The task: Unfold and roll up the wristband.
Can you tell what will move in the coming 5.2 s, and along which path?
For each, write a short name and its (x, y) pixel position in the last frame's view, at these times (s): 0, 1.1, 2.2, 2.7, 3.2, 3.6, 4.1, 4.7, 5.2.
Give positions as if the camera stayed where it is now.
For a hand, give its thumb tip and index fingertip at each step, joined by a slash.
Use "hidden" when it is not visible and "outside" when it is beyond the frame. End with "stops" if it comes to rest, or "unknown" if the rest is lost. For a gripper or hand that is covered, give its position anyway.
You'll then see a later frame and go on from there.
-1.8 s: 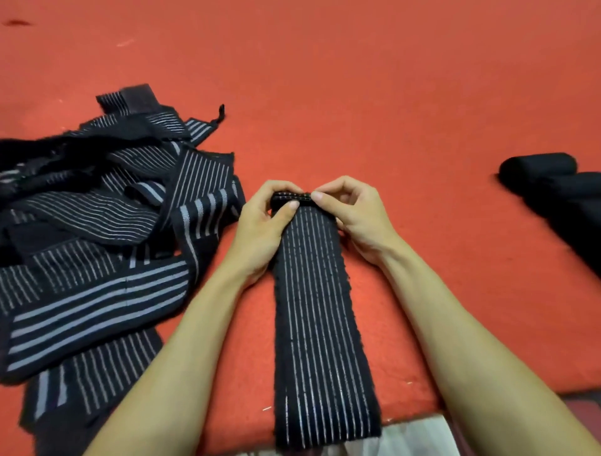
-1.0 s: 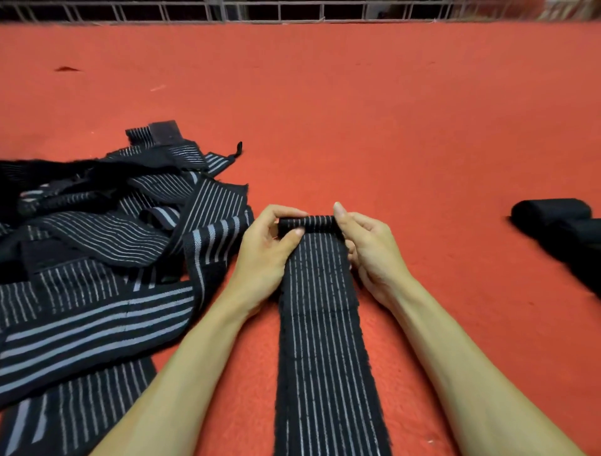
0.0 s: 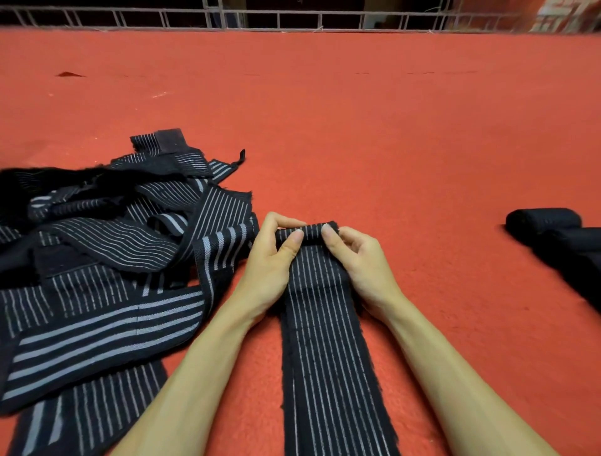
black wrap with thin white stripes: (326, 334) (335, 339) (344, 336) (338, 318) (335, 310) (326, 291) (333, 289) (324, 261) (332, 252)
left hand: (303, 231)/(306, 228) (309, 234)/(313, 228) (311, 242)/(311, 227) (314, 254)/(320, 217) (306, 232)/(311, 230) (314, 249)/(309, 206) (319, 231)/(312, 220) (313, 254)/(311, 220) (314, 226)/(308, 220)
right hand: (323, 229)/(314, 243) (334, 222)/(317, 229) (331, 225)/(332, 219) (325, 226)/(319, 233) (334, 252)/(328, 225) (332, 221)/(323, 229) (333, 243)/(332, 216) (339, 217)/(339, 212) (341, 244)/(339, 208)

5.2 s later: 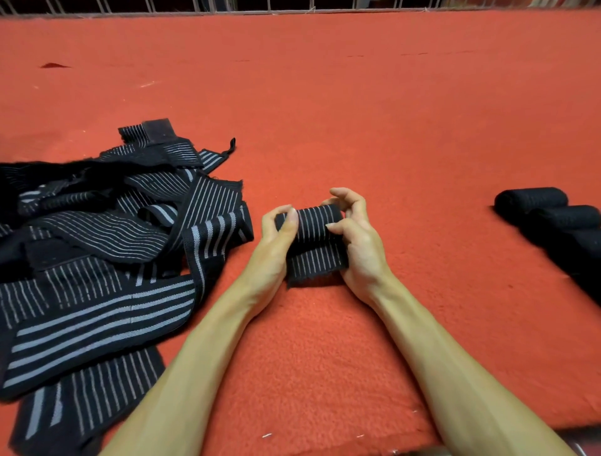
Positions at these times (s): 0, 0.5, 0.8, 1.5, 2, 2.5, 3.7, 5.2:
black wrap with thin white stripes: (312, 235) (308, 223) (309, 218) outside outside outside stops
black wristband with wide grey stripes: (103, 320) (103, 320) (103, 320) (103, 320) (103, 320) (103, 320) (344, 292) (344, 218)
left hand: (301, 213)/(297, 207) (306, 233)/(294, 206) (305, 234)/(289, 199) (504, 306)/(493, 275) (578, 321)/(549, 292) (356, 289)/(372, 270) (183, 259)/(181, 262) (221, 104)/(239, 149)
right hand: (329, 229)/(326, 194) (329, 204)/(319, 207) (329, 209)/(327, 206) (538, 201)/(531, 198) (573, 199)/(566, 198) (432, 234)/(421, 230) (310, 240)/(318, 241) (457, 272)/(462, 264)

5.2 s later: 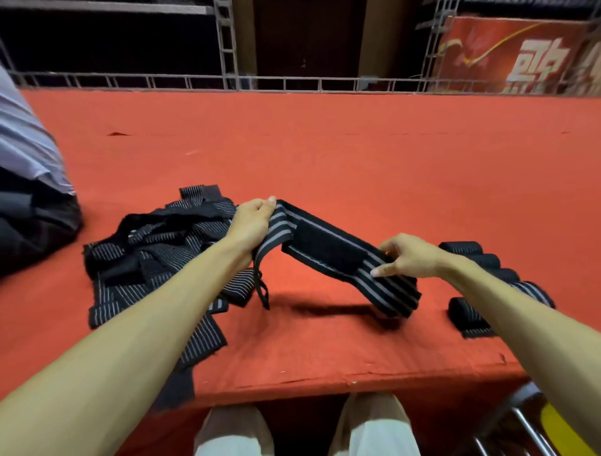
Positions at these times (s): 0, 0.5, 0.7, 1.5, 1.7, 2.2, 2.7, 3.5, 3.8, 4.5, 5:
black wristband with wide grey stripes: (329, 249) (323, 271) (314, 280) (332, 287) (325, 288) (322, 310) (320, 309) (322, 299) stops
black wristband with wide grey stripes: (230, 254) (230, 254) (230, 254) (230, 254) (230, 254) (230, 254) (230, 254) (242, 263) (249, 256) (322, 243) (340, 300)
left hand: (274, 196)/(280, 215) (303, 282)/(300, 276) (295, 296)/(308, 289) (317, 309)/(317, 305) (322, 298)/(333, 303) (309, 340)/(306, 345) (281, 320)/(281, 325) (217, 248)/(226, 244) (236, 243)/(236, 238) (250, 237)/(251, 235) (290, 259)/(264, 254)
right hand: (388, 280)/(393, 277) (345, 208)/(339, 209) (314, 218)/(309, 219) (331, 261)/(343, 268) (326, 275)/(325, 271) (331, 311)/(345, 308) (325, 318)/(345, 307) (238, 248)/(250, 254) (241, 245)/(247, 243) (303, 224)/(303, 225) (335, 285)/(324, 284)

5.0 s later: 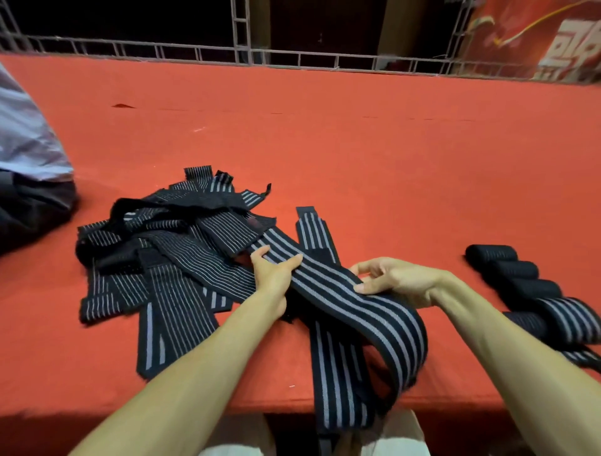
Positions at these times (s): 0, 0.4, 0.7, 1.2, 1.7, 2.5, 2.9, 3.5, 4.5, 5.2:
black wristband with wide grey stripes: (352, 301) (323, 339) (312, 328) (295, 318) (296, 317) (342, 314) (355, 314) (446, 303) (369, 292) (382, 319)
left hand: (302, 256)/(273, 247) (272, 277)/(278, 275) (244, 261)/(244, 245) (213, 242)/(219, 241) (223, 242)/(228, 239) (360, 192)/(361, 181) (392, 207)/(400, 194) (450, 277)/(441, 277) (354, 247)/(346, 254) (323, 334)/(300, 320)
right hand: (353, 292)/(340, 288) (328, 284)/(330, 289) (276, 254)/(275, 252) (263, 240)/(267, 254) (276, 236)/(274, 247) (379, 161)/(358, 176) (420, 196)/(406, 192) (471, 145)/(454, 139) (352, 209)/(354, 205) (397, 334)/(409, 335)

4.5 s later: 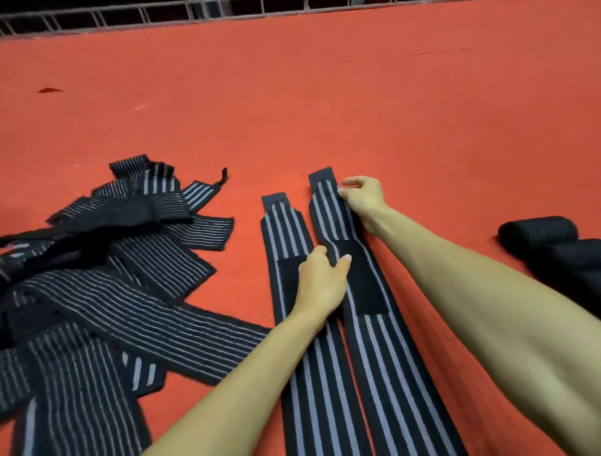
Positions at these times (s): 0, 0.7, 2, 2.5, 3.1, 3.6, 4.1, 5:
black wristband with wide grey stripes: (315, 362) (315, 362) (315, 362) (315, 362) (315, 362) (315, 362) (284, 343) (276, 348)
black wristband with wide grey stripes: (371, 310) (393, 373) (365, 320) (365, 317) (352, 318) (321, 326) (325, 312) (318, 314)
left hand: (344, 252)/(333, 266) (307, 417)/(270, 393) (294, 242)/(300, 248) (302, 237)/(301, 246) (305, 208)/(317, 204) (267, 238)/(263, 233) (263, 210)/(267, 209) (267, 186)/(264, 188)
right hand: (336, 191)/(339, 184) (422, 399)/(440, 394) (353, 220)/(353, 219) (340, 199)/(339, 206) (319, 143)/(312, 155) (290, 212)/(296, 212) (290, 207)/(293, 209) (298, 191)/(299, 181)

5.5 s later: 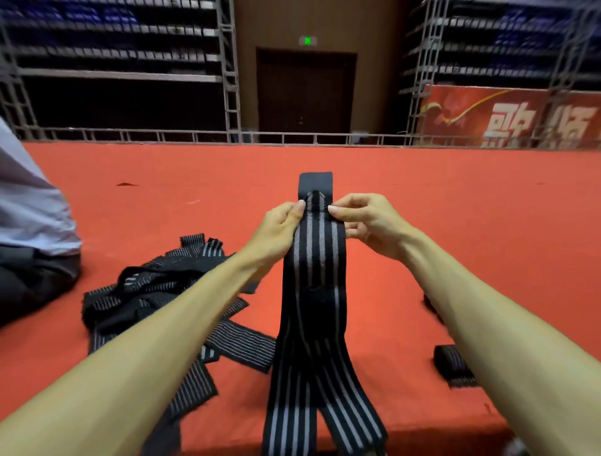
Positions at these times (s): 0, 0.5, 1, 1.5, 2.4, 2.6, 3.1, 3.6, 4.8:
black wristband with wide grey stripes: (294, 348) (306, 417) (293, 348) (290, 355) (291, 363) (290, 359) (290, 352) (288, 349) (286, 343)
black wristband with wide grey stripes: (321, 320) (337, 364) (315, 357) (309, 365) (312, 370) (313, 364) (311, 353) (311, 348) (309, 344)
left hand: (301, 201)/(309, 219) (310, 209)/(323, 230) (297, 256)/(305, 263) (295, 291)/(298, 280) (300, 300)/(297, 283) (300, 301)/(296, 282) (306, 297)/(303, 286) (302, 292)/(296, 283) (306, 291)/(298, 288)
right hand: (327, 213)/(331, 214) (336, 216)/(334, 222) (316, 269)/(314, 266) (308, 294)/(306, 285) (316, 293)/(312, 283) (312, 276)/(304, 290) (304, 293)/(306, 289) (306, 294)/(310, 282) (311, 285)/(312, 278)

